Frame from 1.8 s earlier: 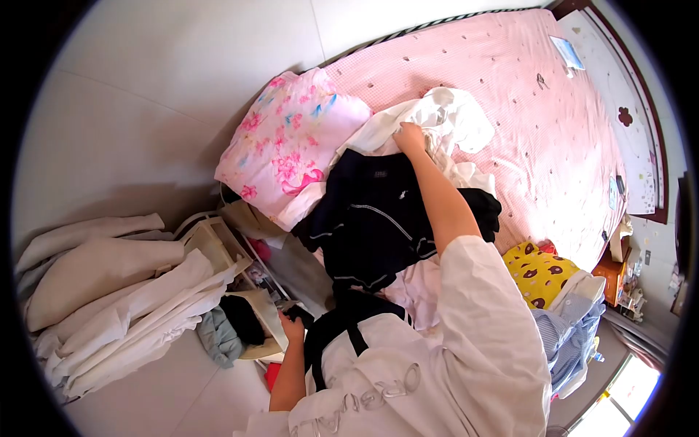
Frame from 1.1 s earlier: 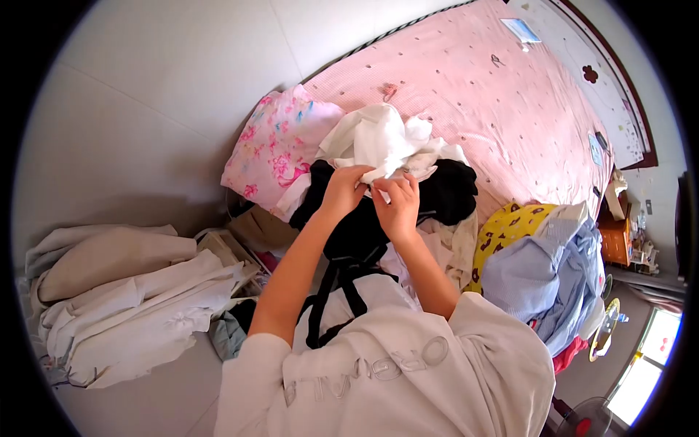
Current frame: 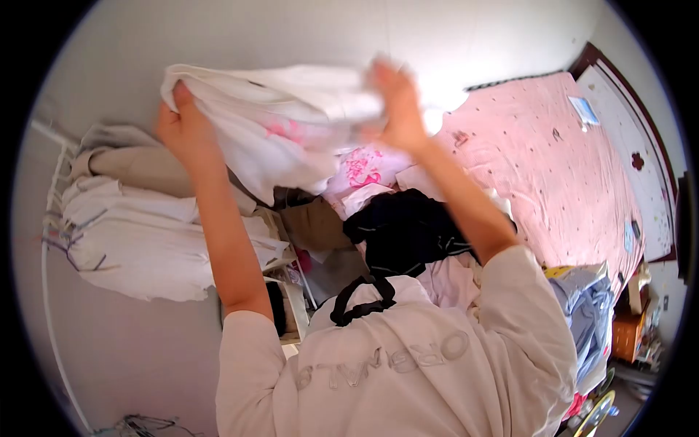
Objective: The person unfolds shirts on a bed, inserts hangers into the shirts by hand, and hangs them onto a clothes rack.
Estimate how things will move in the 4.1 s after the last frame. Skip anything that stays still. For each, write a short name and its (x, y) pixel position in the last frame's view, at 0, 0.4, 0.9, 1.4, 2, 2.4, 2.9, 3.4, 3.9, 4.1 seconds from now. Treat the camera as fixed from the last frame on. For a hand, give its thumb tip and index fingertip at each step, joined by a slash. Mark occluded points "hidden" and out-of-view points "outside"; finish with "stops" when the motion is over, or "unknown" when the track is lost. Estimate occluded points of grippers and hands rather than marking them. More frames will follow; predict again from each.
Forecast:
white T-shirt with pink Mardi flower print: (282, 126) (248, 225) (275, 239) (373, 215) (331, 233) (322, 287) (337, 352) (401, 388) (423, 259) (406, 242)
left hand: (176, 85)/(193, 80) (150, 181)/(155, 180) (179, 218)/(181, 213) (398, 297)/(404, 284) (251, 196)/(253, 195) (230, 240)/(231, 237) (235, 314)/(243, 300) (326, 334)/(336, 331) (347, 238)/(343, 241) (331, 212)/(328, 216)
right hand: (359, 113)/(368, 72) (336, 161)/(330, 151) (339, 118)/(335, 112) (405, 106)/(393, 99) (457, 209)/(470, 196) (466, 321)/(465, 310) (442, 430)/(440, 425) (524, 431)/(526, 427) (500, 188)/(518, 194) (470, 167)/(489, 171)

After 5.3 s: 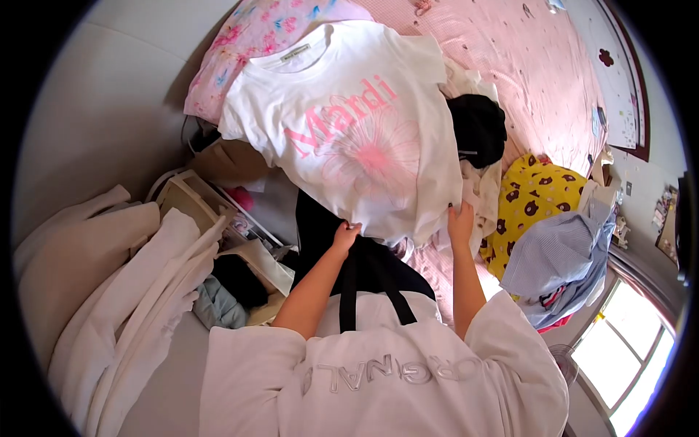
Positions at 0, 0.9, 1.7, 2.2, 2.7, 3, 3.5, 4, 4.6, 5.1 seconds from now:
white T-shirt with pink Mardi flower print: (355, 137) (368, 150) (373, 159) (362, 143) (365, 147) (368, 146) (367, 147) (370, 156) (368, 159) (376, 170)
left hand: (362, 224)/(357, 223) (344, 252)/(345, 251) (338, 271)/(323, 256) (346, 266)/(325, 244) (374, 246)/(368, 241) (355, 224)/(364, 225) (336, 231)/(338, 226) (339, 272)/(337, 256) (323, 255)/(315, 254) (356, 311)/(366, 295)
right hand: (451, 208)/(461, 200) (492, 191)/(496, 188) (511, 201)/(513, 206) (500, 198)/(500, 196) (493, 195)/(498, 197) (489, 191)/(491, 196) (493, 192)/(491, 191) (497, 192)/(497, 188) (492, 191)/(495, 186) (522, 178)/(523, 177)

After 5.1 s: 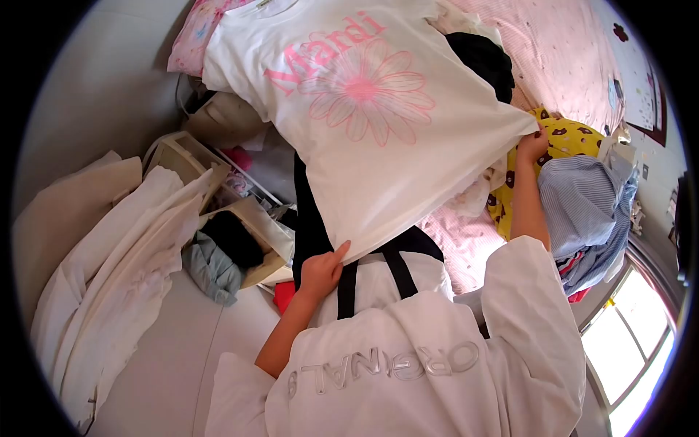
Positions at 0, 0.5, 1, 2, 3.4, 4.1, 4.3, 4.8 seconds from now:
white T-shirt with pink Mardi flower print: (360, 104) (364, 105) (359, 99) (352, 82) (364, 86) (370, 101) (373, 97) (376, 99)
left hand: (339, 262)/(349, 243) (344, 276)/(350, 264) (339, 255)/(337, 247) (339, 182)/(333, 170) (364, 188)/(357, 173) (396, 211)/(393, 207) (397, 203)/(393, 200) (446, 200)/(455, 181)
right hand: (532, 123)/(534, 123) (525, 145)/(527, 139) (523, 156)/(522, 154) outside (466, 122)/(480, 98) (458, 201)/(451, 190) (467, 198)/(467, 184) (484, 193)/(488, 184)

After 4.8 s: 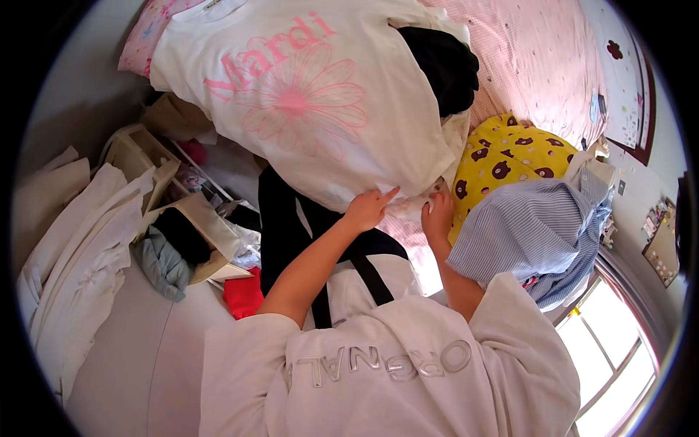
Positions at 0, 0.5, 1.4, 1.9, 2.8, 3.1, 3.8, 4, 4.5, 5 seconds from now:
white T-shirt with pink Mardi flower print: (311, 98) (304, 88) (288, 78) (273, 73) (267, 105) stops
left hand: (382, 209)/(395, 189) (316, 191)/(314, 172) (166, 88)/(157, 88) (133, 85)/(129, 86) (230, 261)/(200, 249) (214, 331)/(198, 322) outside outside (287, 433)/outside (287, 430)/(277, 433)
right hand: (428, 203)/(434, 194) (418, 180)/(441, 165) (308, 57)/(328, 27) (305, 53)/(328, 23) (253, 255)/(228, 223) (220, 267)/(186, 248) outside outside outside outside

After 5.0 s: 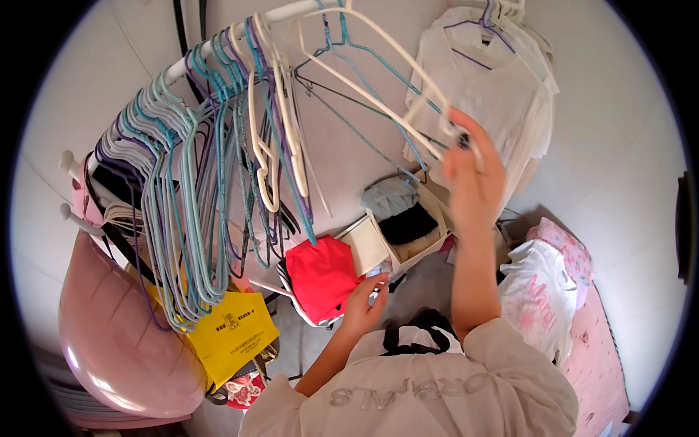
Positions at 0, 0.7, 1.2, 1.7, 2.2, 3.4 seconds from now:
cream plastic hanger: (377, 82) (535, 302) (546, 302) (559, 303) (589, 291) (572, 267)
left hand: (385, 291)/(385, 277) (452, 240)/(472, 256) (530, 259)/(524, 267) (546, 258)/(542, 266) (559, 256)/(563, 248) (567, 257)/(565, 254)
right hand: (460, 146)/(451, 116) (580, 355)/(571, 350) (557, 343)/(559, 343) (570, 335)/(566, 345) (598, 319)/(597, 325) (584, 284)/(585, 289)

